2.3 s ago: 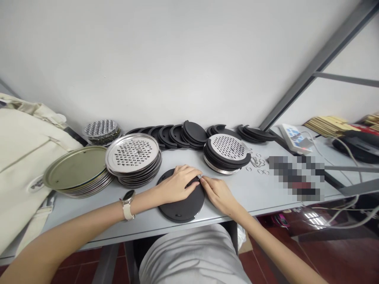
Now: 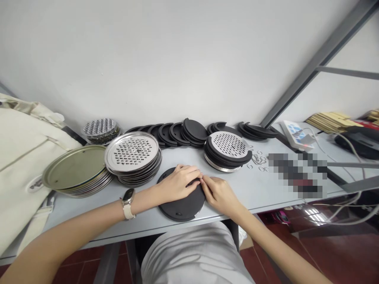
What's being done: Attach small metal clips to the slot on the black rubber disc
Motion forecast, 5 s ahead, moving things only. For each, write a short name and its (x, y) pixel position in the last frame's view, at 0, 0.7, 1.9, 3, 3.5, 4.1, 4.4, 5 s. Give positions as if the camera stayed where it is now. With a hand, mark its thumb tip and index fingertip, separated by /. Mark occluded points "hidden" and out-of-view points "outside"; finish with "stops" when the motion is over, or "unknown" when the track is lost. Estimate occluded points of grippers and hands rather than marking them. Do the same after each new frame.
black rubber disc with slot: (181, 194) (180, 194) (182, 195) (183, 196) (183, 196) (180, 186) (180, 187) (184, 197)
left hand: (198, 182)/(203, 180) (198, 182)/(203, 182) (198, 181)/(203, 177) (199, 180)/(203, 176) (198, 180)/(203, 177) (192, 169)/(194, 167) (194, 171)/(195, 166) (202, 186)/(205, 179)
right hand: (202, 182)/(202, 187) (202, 183)/(202, 188) (203, 183)/(204, 189) (203, 182)/(204, 188) (204, 183)/(205, 189) (208, 184)/(211, 190) stops

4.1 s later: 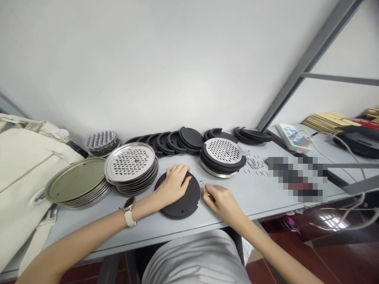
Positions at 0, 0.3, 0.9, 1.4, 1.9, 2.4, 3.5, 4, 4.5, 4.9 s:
black rubber disc with slot: (177, 194) (177, 195) (180, 205) stops
left hand: (188, 176)/(191, 174) (190, 179)/(191, 173) (198, 193)/(201, 186) (198, 192)/(204, 186) (199, 193)/(204, 185) (199, 192)/(206, 187) (198, 192)/(204, 189) (198, 192)/(203, 191) (198, 192)/(204, 190) (198, 192)/(204, 188)

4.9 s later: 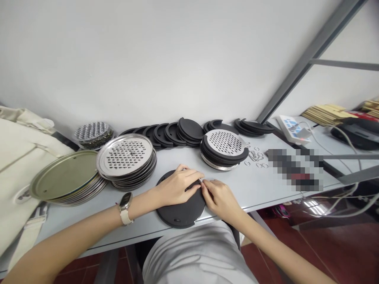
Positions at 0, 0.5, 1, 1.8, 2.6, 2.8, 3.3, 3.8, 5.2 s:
left hand: (198, 185)/(205, 181) (198, 185)/(202, 185) (198, 185)/(202, 186) (198, 186)/(202, 186) (199, 186)/(203, 187) (199, 186)/(202, 186) (199, 186)/(200, 188) (199, 186)/(201, 187) (184, 180)/(195, 181)
right hand: (202, 185)/(204, 194) (202, 185)/(204, 194) (202, 185)/(204, 194) (203, 185)/(203, 194) (203, 184)/(205, 196) (203, 185)/(204, 195) (203, 186)/(205, 195) (203, 186)/(206, 197) (201, 186)/(210, 200)

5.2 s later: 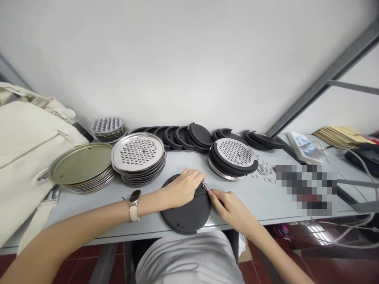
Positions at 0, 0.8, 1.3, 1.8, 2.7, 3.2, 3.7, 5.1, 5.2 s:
small metal clip: (206, 187) (206, 189) (207, 191) (209, 187) (210, 193) (210, 193) (213, 194) (206, 189) (206, 189)
right hand: (209, 192)/(216, 207) (209, 194)/(217, 209) (208, 196)/(219, 212) (213, 193)/(213, 203) (212, 194)/(211, 196) (214, 193)/(211, 194) (214, 191)/(213, 194) (208, 190)/(208, 191) (208, 191)/(208, 191)

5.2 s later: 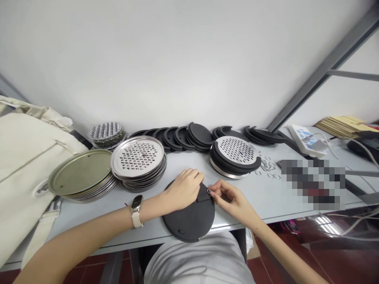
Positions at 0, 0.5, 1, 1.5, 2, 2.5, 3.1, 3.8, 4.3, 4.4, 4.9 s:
black rubber disc with slot: (188, 210) (188, 210) (189, 209) (189, 209) (188, 209) (188, 209) (187, 209) (188, 210) (195, 200) stops
small metal clip: (209, 190) (210, 192) (218, 194) (223, 192) (223, 193) (211, 189) (210, 193) (210, 193) (209, 178) (209, 177) (208, 175)
left hand: (196, 184)/(201, 187) (196, 183)/(201, 186) (205, 191)/(225, 188) (204, 191)/(224, 186) (204, 192)/(226, 188) (202, 188)/(214, 186) (202, 187)/(204, 190) (202, 186)/(206, 186) (200, 175)/(202, 172) (200, 175)/(202, 171) (200, 171)/(208, 173)
right hand: (212, 192)/(211, 192) (214, 197)/(209, 191) (216, 198)/(214, 199) (218, 196)/(215, 195) (218, 196)/(217, 198) (217, 193)/(213, 187) (216, 199)/(210, 191) (215, 201)/(210, 194) (217, 182)/(211, 178) stops

